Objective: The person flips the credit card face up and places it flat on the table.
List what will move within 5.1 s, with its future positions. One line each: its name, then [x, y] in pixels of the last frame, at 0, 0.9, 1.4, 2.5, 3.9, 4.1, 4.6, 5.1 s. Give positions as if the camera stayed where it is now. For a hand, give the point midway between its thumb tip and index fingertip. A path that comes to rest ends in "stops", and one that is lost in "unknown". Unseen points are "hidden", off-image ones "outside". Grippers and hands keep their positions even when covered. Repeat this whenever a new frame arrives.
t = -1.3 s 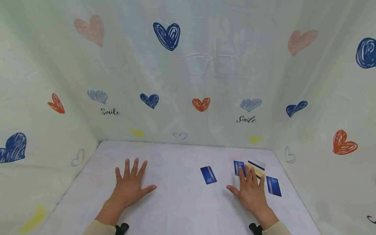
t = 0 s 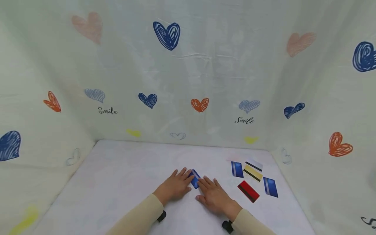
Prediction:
blue credit card: [195, 179] [183, 184] [182, 184] [183, 183] [183, 177] [182, 176] [184, 178] [181, 178]
left hand: [191, 184] [178, 195] [175, 185] [174, 187] [177, 177] [179, 176] [181, 181] [176, 181]
right hand: [196, 192] [186, 192] [188, 185] [188, 186] [183, 182] [182, 181] [181, 182] [187, 182]

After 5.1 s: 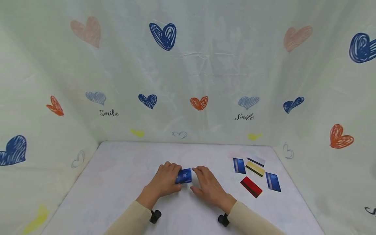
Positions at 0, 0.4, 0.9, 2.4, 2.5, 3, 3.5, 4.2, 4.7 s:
blue credit card: [183, 176] [184, 178] [183, 177] [184, 176] [184, 176] [183, 175] [178, 175] [162, 171] [162, 171]
left hand: [179, 179] [178, 181] [175, 180] [175, 178] [175, 178] [174, 178] [169, 181] [162, 191] [161, 191]
right hand: [190, 180] [189, 181] [189, 180] [189, 178] [189, 178] [187, 178] [183, 180] [166, 184] [172, 183]

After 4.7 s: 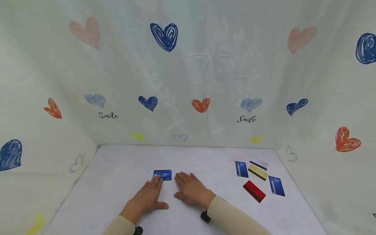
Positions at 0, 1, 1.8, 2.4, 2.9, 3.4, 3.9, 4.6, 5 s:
blue credit card: [241, 169] [232, 169] [191, 191] [190, 192] [189, 192] [188, 192] [189, 192] [189, 184] [193, 184]
left hand: [162, 195] [162, 194] [186, 198] [182, 201] [180, 194] [180, 196] [181, 193] [188, 186] [190, 187]
right hand: [173, 187] [223, 185] [190, 212] [195, 201] [193, 193] [193, 194] [193, 194] [188, 190] [188, 190]

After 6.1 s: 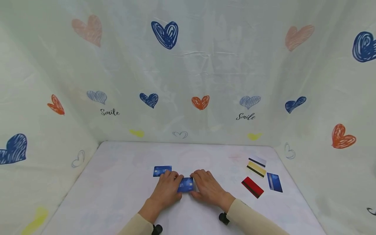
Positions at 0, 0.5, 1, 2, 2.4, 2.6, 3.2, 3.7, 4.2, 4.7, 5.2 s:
blue credit card: [186, 185] [186, 184] [186, 185] [177, 185] [165, 185] [163, 185] stops
left hand: [180, 187] [177, 187] [177, 188] [177, 203] [164, 207] [162, 207] [159, 207] [160, 207] [161, 207] [164, 204] [178, 200]
right hand: [189, 187] [191, 187] [191, 187] [182, 198] [169, 199] [167, 199] [164, 199] [165, 199] [185, 193] [228, 190] [245, 196]

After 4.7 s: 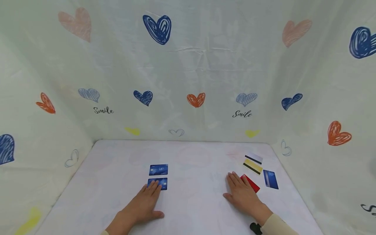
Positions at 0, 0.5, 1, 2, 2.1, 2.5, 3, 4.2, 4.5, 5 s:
red credit card: [251, 184] [246, 182] [210, 180] [191, 187] [191, 187] [191, 187] [190, 187] [190, 183] [191, 181] [192, 178]
left hand: [160, 203] [174, 199] [186, 202] [186, 198] [185, 195] [183, 191] [183, 191] [185, 185] [187, 182] [188, 181]
right hand: [225, 188] [241, 194] [207, 192] [197, 189] [196, 189] [195, 189] [194, 190] [193, 188] [191, 187] [190, 183]

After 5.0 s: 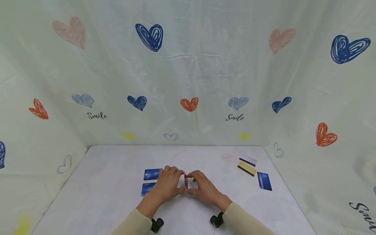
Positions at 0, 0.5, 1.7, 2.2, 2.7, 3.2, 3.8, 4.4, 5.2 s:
red credit card: [186, 181] [185, 178] [183, 182] [184, 183] [184, 183] [184, 183] [182, 181] [176, 174] [176, 173]
left hand: [183, 184] [182, 185] [174, 185] [176, 186] [176, 186] [176, 189] [183, 199] [179, 194] [178, 193]
right hand: [185, 186] [184, 187] [188, 184] [189, 184] [189, 184] [189, 186] [187, 195] [180, 186] [180, 184]

